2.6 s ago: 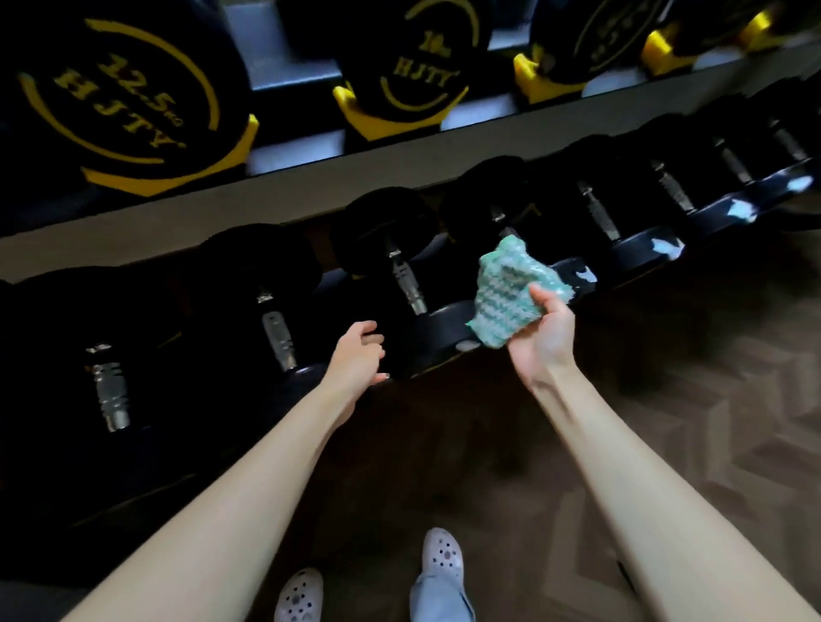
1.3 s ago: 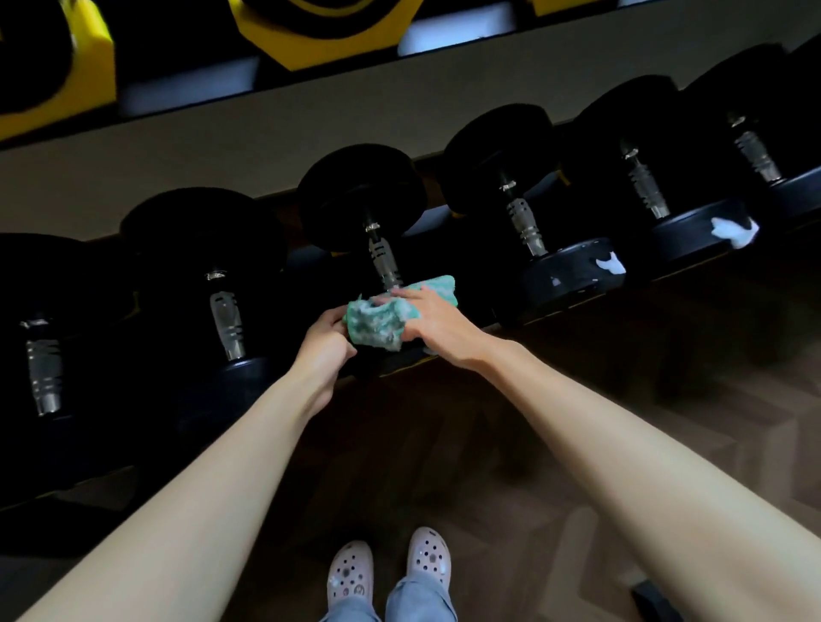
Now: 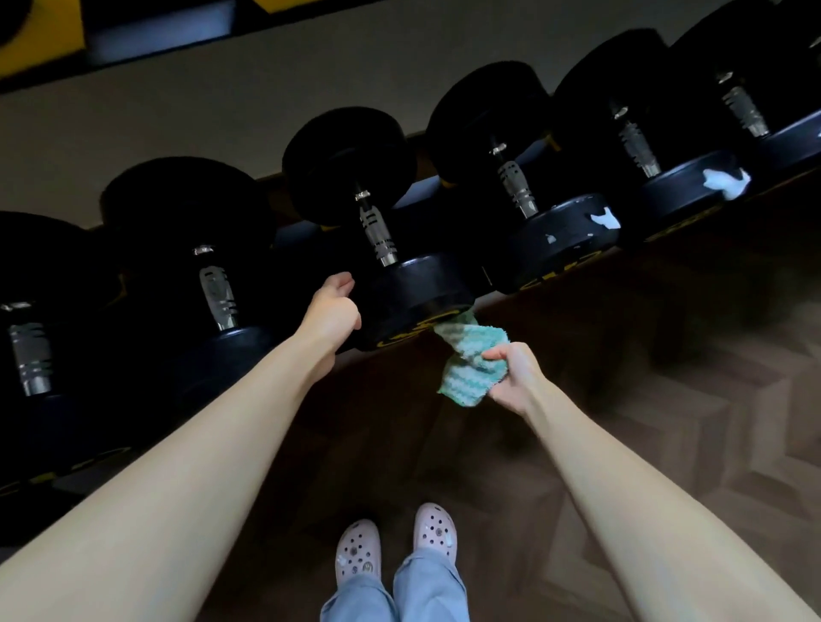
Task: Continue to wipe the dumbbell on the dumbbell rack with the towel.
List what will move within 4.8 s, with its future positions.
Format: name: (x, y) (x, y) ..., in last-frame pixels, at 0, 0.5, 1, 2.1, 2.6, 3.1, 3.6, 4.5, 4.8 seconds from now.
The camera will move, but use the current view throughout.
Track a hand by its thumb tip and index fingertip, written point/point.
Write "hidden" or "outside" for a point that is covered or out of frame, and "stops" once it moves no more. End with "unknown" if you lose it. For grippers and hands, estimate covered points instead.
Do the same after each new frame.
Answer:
green and white striped towel: (471, 360) (435, 319) (501, 247) (594, 181) (543, 318) (608, 247) (635, 228) (528, 196) (507, 231)
left hand: (346, 326)/(347, 272) (365, 265)/(407, 317) (461, 185)/(479, 195) (489, 243)/(499, 226) (454, 237)/(461, 219) (585, 211)/(584, 214) (648, 232)/(636, 245) (464, 237)/(461, 213) (453, 242)/(443, 211)
right hand: (483, 364)/(471, 349) (467, 304)/(431, 284) (511, 216)/(468, 219) (599, 210)/(585, 192) (561, 298)/(556, 310) (648, 233)/(583, 229) (611, 235)/(588, 233) (550, 196)/(523, 175) (524, 219)/(485, 211)

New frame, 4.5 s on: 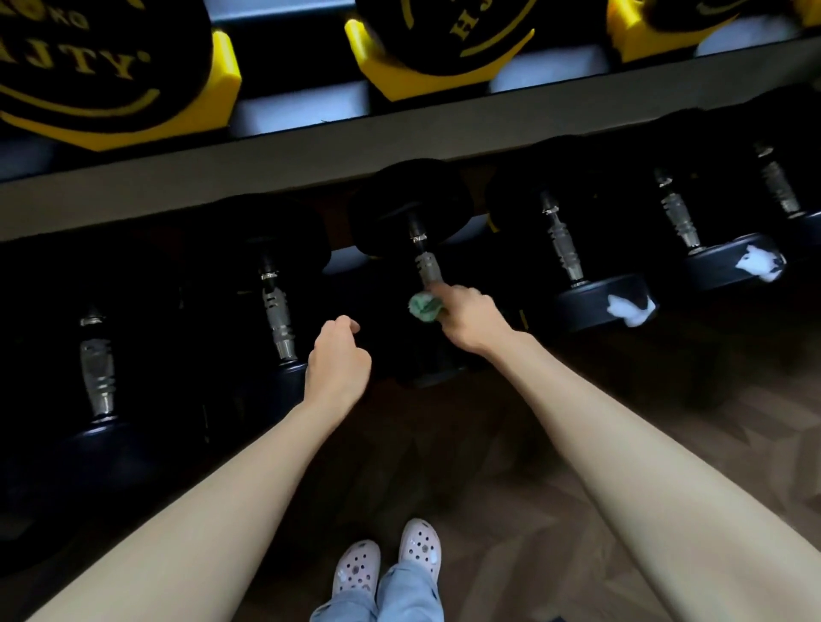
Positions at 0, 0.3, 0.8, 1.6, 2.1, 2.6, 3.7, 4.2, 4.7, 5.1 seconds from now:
green and white striped towel: (426, 305) (396, 342) (492, 351) (741, 330) (663, 303) (648, 304) (645, 349) (683, 323) (708, 327) (699, 321)
left hand: (341, 352)/(351, 319) (329, 357)/(331, 317) (395, 372)/(399, 310) (544, 310)/(555, 278) (560, 324)/(555, 285) (552, 333)/(545, 286) (547, 316)/(538, 287) (654, 326)/(664, 327) (700, 308)/(704, 308) (616, 285)/(630, 279)
right hand: (445, 310)/(426, 281) (413, 334)/(379, 317) (523, 411)/(503, 395) (752, 315)/(744, 321) (685, 293)/(670, 279) (669, 304)/(666, 278) (652, 347)/(634, 331) (682, 332)/(693, 300) (711, 348)/(682, 307) (701, 325)/(709, 305)

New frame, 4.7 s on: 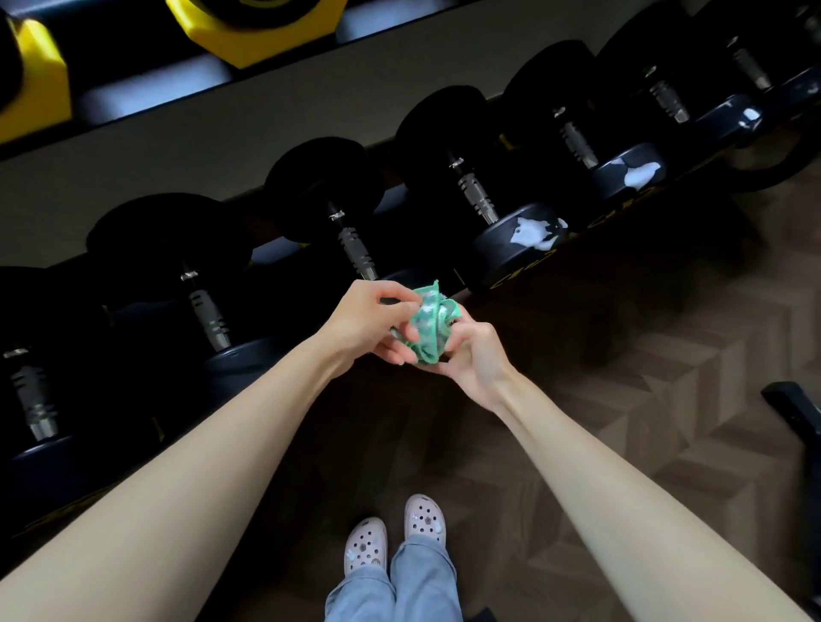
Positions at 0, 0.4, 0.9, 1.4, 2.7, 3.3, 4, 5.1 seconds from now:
green and white striped towel: (432, 322) (458, 309) (434, 301) (325, 365) (616, 189) (569, 211) (528, 215) (596, 238)
left hand: (413, 306)/(424, 302) (350, 293)/(375, 281) (317, 325)/(325, 298) (279, 327)/(289, 312) (564, 188)/(583, 164) (462, 254)/(459, 228) (468, 260)/(453, 230) (563, 249)/(562, 231)
right hand: (436, 343)/(417, 303) (454, 314)/(470, 289) (430, 309)/(447, 287) (325, 372)/(334, 348) (620, 185)/(609, 172) (575, 217)/(576, 209) (541, 235)/(528, 208) (611, 239)/(594, 220)

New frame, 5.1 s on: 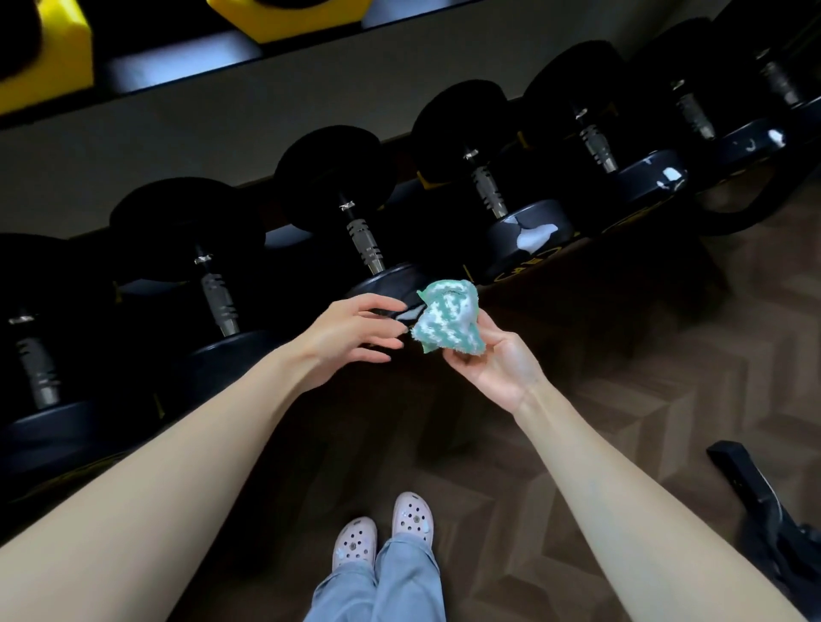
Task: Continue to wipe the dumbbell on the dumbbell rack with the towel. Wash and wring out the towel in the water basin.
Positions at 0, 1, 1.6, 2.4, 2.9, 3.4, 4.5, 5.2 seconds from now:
green and white striped towel: (449, 317) (442, 305) (346, 313) outside hidden outside outside outside
left hand: (400, 331)/(407, 308) (324, 326)/(341, 285) (280, 338)/(296, 286) outside unknown
right hand: (462, 321)/(451, 295) (429, 323)/(436, 297) (344, 332)/(338, 319) outside unknown

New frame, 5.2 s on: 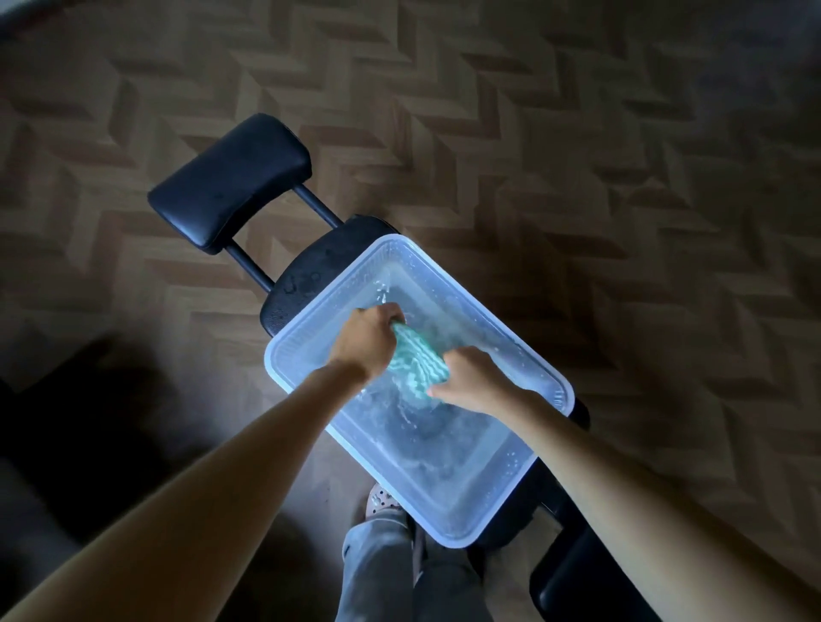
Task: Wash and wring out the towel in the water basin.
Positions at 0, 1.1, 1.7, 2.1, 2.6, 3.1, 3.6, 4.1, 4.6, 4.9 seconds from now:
green and white striped towel: (417, 362) (444, 385) (438, 399) (444, 377) (447, 374) (421, 352) (419, 344) (421, 338) (413, 351) (408, 357)
left hand: (375, 320)/(401, 322) (408, 366)/(415, 364) (414, 355)/(413, 359) (429, 389)/(416, 322) (382, 362)/(394, 341) (408, 360)/(410, 337) (407, 355)/(407, 335) (384, 353)/(413, 308) (383, 356)/(398, 341) (389, 357)/(390, 362)
right hand: (434, 387)/(452, 384) (451, 398)/(446, 410) (445, 381)/(442, 336) (442, 353)/(433, 368) (510, 389)/(488, 386) (413, 390)/(417, 370) (408, 378)/(417, 310) (401, 382)/(412, 364) (408, 395)/(418, 374) (428, 347)/(417, 346)

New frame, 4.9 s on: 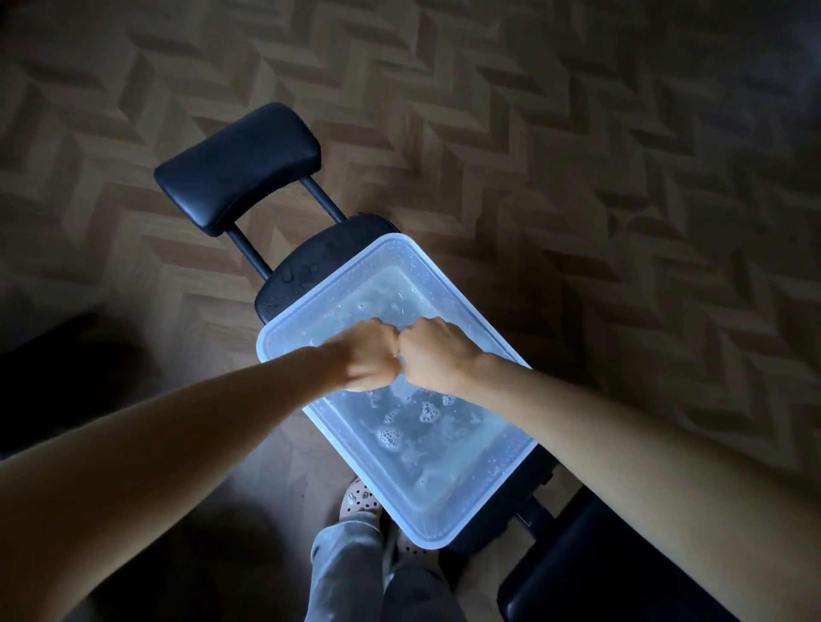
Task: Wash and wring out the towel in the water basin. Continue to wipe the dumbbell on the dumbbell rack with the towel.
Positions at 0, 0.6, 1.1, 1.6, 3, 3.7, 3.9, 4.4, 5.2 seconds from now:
green and white striped towel: (399, 355) (406, 353) (406, 327) (413, 329) hidden hidden hidden hidden outside
left hand: (381, 354)/(381, 358) (391, 389)/(390, 362) (379, 325)/(379, 310) (392, 286)/(381, 279) unknown
right hand: (420, 347)/(409, 345) (433, 367)/(423, 340) (410, 348)/(413, 310) (406, 328)/(408, 327) unknown

